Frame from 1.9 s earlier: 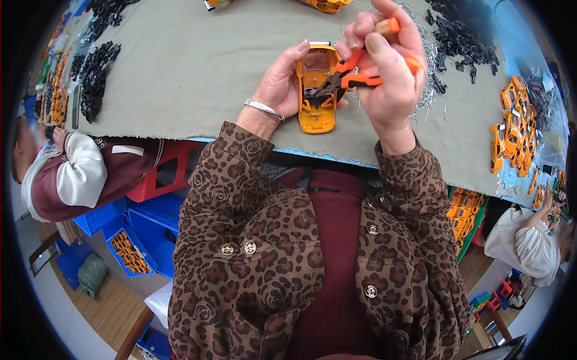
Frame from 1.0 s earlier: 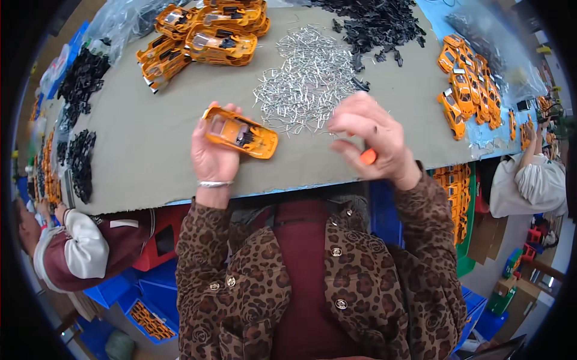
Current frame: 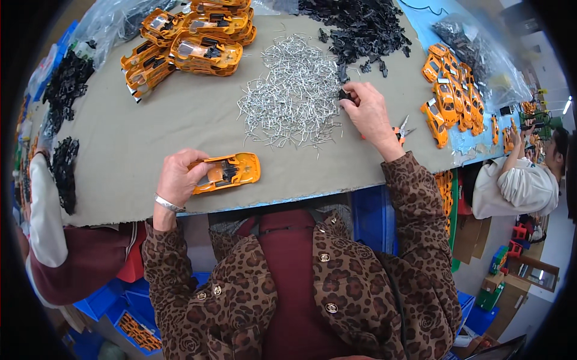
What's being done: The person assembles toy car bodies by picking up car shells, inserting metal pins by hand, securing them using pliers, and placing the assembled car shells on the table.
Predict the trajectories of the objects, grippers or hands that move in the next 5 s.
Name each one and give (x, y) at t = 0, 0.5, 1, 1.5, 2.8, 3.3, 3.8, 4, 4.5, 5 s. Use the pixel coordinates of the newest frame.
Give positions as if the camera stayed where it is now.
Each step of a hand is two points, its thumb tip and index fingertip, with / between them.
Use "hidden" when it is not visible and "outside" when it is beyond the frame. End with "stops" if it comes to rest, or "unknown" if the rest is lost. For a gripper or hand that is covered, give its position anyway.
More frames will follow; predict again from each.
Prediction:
orange car shell: (224, 173) (231, 128) (258, 105) (220, 118) (228, 164) (248, 162) (288, 153) (269, 153) (278, 144) (277, 155)
small black plastic part: (345, 94) (352, 68) hidden hidden hidden hidden hidden hidden hidden hidden
pile of metal pins: (291, 93) (291, 93) (299, 105) (292, 108) (306, 102) stops
bent metal pin: hidden hidden hidden hidden hidden hidden hidden (320, 92) (328, 89) (306, 123)
left hand: (206, 166)/(206, 156) (228, 138)/(239, 131) (255, 119)/(265, 108) (218, 132)/(234, 126) (212, 156)/(232, 133) (215, 131)/(258, 130) (272, 122)/(300, 126) (250, 121)/(280, 123) (264, 115)/(293, 106) (261, 124)/(290, 130)
right hand: (346, 101)/(349, 87) (356, 69)/(348, 62) (281, 66)/(285, 56) (255, 69)/(254, 58) (319, 116)/(313, 112) (328, 99)/(325, 91) (319, 94)/(319, 88) (324, 93)/(323, 90) (335, 88)/(329, 88) (316, 122)/(312, 116)

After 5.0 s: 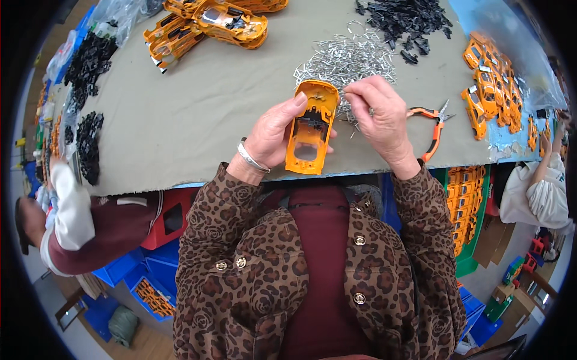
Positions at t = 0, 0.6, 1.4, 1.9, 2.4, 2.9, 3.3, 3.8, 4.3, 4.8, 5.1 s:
orange-handled pliers: (435, 122) (435, 122) (435, 122) (435, 122) (430, 108) (341, 89) (321, 101) (326, 112) (345, 110) (416, 117) (412, 118)
orange car shell: (312, 127) (296, 132) (297, 133) (302, 130) (271, 137) (271, 140) (273, 140) (276, 139) (276, 139) (235, 126) (141, 118)
bent metal pin: (344, 94) (308, 103) (309, 109) (298, 110) (301, 117) (307, 123) (298, 120) (297, 118) (299, 112) (256, 94) hidden
left hand: (296, 93)/(326, 101) (297, 105)/(307, 96) (306, 118)/(310, 98) (292, 110)/(301, 100) (294, 114)/(307, 109) (300, 119)/(313, 113) (302, 118)/(313, 112) (299, 119)/(310, 110) (294, 121)/(306, 106) (247, 105)/(253, 84) (142, 107)/(139, 95)
right hand: (355, 95)/(351, 88) (323, 109)/(318, 100) (321, 120)/(320, 109) (409, 151)/(405, 111) (430, 128)/(422, 86) (424, 59)/(347, 29) (376, 72)/(329, 54) (380, 120)/(338, 87) (425, 129)/(367, 66) (399, 116)/(407, 96) (396, 119)/(404, 98)

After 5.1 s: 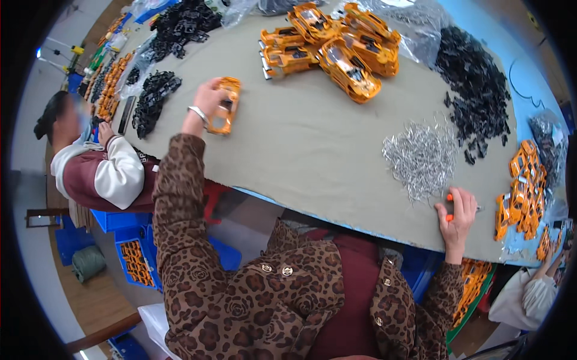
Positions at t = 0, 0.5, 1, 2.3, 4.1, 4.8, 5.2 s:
orange-handled pliers: (453, 207) (453, 206) (461, 198) (466, 205) (423, 168) (420, 174) (422, 176)
orange car shell: (224, 105) (187, 92) stops
orange car shell: (349, 69) (349, 69) (344, 68) (380, 173) (350, 179) stops
bent metal pin: hidden hidden hidden (394, 153) (378, 168) stops
left hand: (225, 95)/(226, 82) (292, 58)/(306, 43) (333, 59)/(357, 49) (386, 157)/(390, 151) (369, 169)/(379, 166) (364, 171)/(380, 166) (364, 171)/(381, 164)
right hand: (440, 204)/(453, 189) (440, 204)/(453, 189) (440, 194)/(455, 174) (402, 163)/(403, 154) (488, 176)/(463, 121) (471, 177)/(460, 144) (474, 183)/(463, 150)

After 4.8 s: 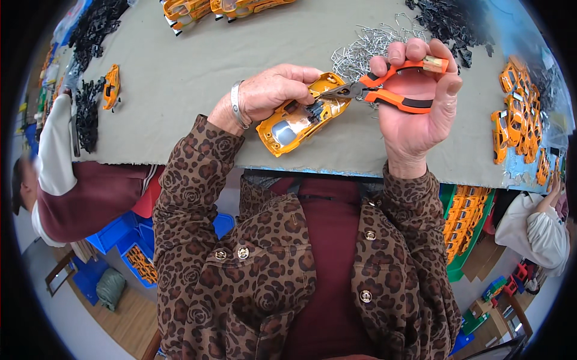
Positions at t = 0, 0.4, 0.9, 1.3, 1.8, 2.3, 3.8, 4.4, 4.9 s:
orange-handled pliers: (380, 87) (385, 90) (385, 96) (387, 95) (389, 96) (395, 91) (468, 137) (445, 135) (446, 137)
orange car shell: (304, 114) (304, 115) (304, 114) (303, 117) (305, 117) (303, 123) (279, 108) (257, 102) (139, 85)
bent metal pin: (323, 95) (323, 95) (324, 94) (324, 99) (327, 97) (332, 108) (295, 75) (275, 67) hidden
left hand: (312, 99)/(334, 89) (312, 99)/(335, 86) (316, 98)/(335, 87) (312, 101)/(334, 89) (320, 101)/(339, 90) (320, 105)/(336, 101) (290, 81)/(300, 67) (269, 82)/(277, 59) (135, 75)/(136, 67)
right hand: (463, 87)/(436, 42) (468, 97)/(444, 52) (457, 118)/(439, 55) (468, 105)/(445, 57) (466, 114)/(446, 65) (498, 103)/(447, 32) (493, 198)/(498, 101) (431, 125)/(445, 107) (430, 127)/(444, 110)

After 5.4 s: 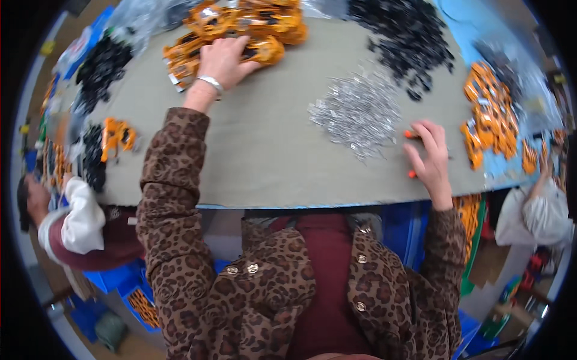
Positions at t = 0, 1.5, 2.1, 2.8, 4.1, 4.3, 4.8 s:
orange-handled pliers: (417, 151) (431, 149) (431, 149) (431, 149) (344, 122) (327, 124) (307, 151)
orange car shell: (252, 52) (319, 155) (327, 152) (328, 151) (289, 160) stops
bent metal pin: hidden (343, 127) (334, 135) (335, 128) (310, 147) stops
left hand: (257, 60)/(249, 35) (320, 141)/(339, 138) (315, 123)/(330, 124) (329, 136)/(333, 121) (306, 143)/(316, 140) stops
right hand: (407, 147)/(415, 126) (353, 136)/(343, 124) (349, 138)/(348, 128) (345, 135)/(345, 126) (430, 82)/(371, 49) (412, 88)/(344, 71) (368, 147)/(340, 114)

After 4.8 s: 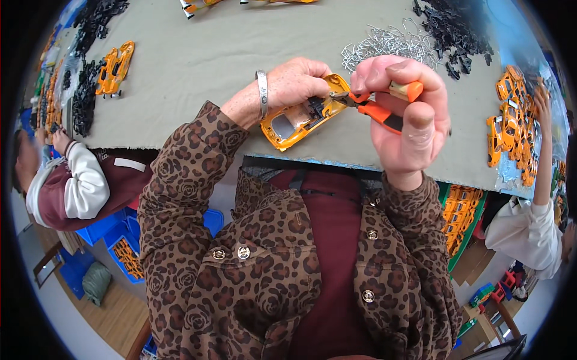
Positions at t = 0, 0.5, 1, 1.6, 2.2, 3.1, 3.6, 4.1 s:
orange-handled pliers: (371, 102) (365, 121) (420, 106) (440, 131) (388, 101) (475, 144) (447, 129) (461, 132)
orange car shell: (305, 112) (300, 110) (303, 106) (299, 102) (305, 112) (229, 85) (128, 66) (128, 66)
orange car shell: outside outside outside outside outside outside outside (295, 34)
bent metal pin: (332, 95) (327, 92) (325, 85) (311, 78) (329, 93) hidden hidden hidden
left hand: (329, 91)/(335, 94) (325, 87)/(329, 87) (321, 86)/(329, 85) (302, 87)/(314, 68) (318, 98)/(338, 85) (235, 65)/(245, 44) (211, 2)/outside (289, 49)/(278, 23)
right hand: (428, 116)/(393, 65) (384, 132)/(368, 80) (501, 159)/(471, 81) (420, 123)/(433, 110) (483, 154)/(457, 82) (481, 161)/(481, 114) (432, 126)/(446, 108) (418, 67)/(418, 53)

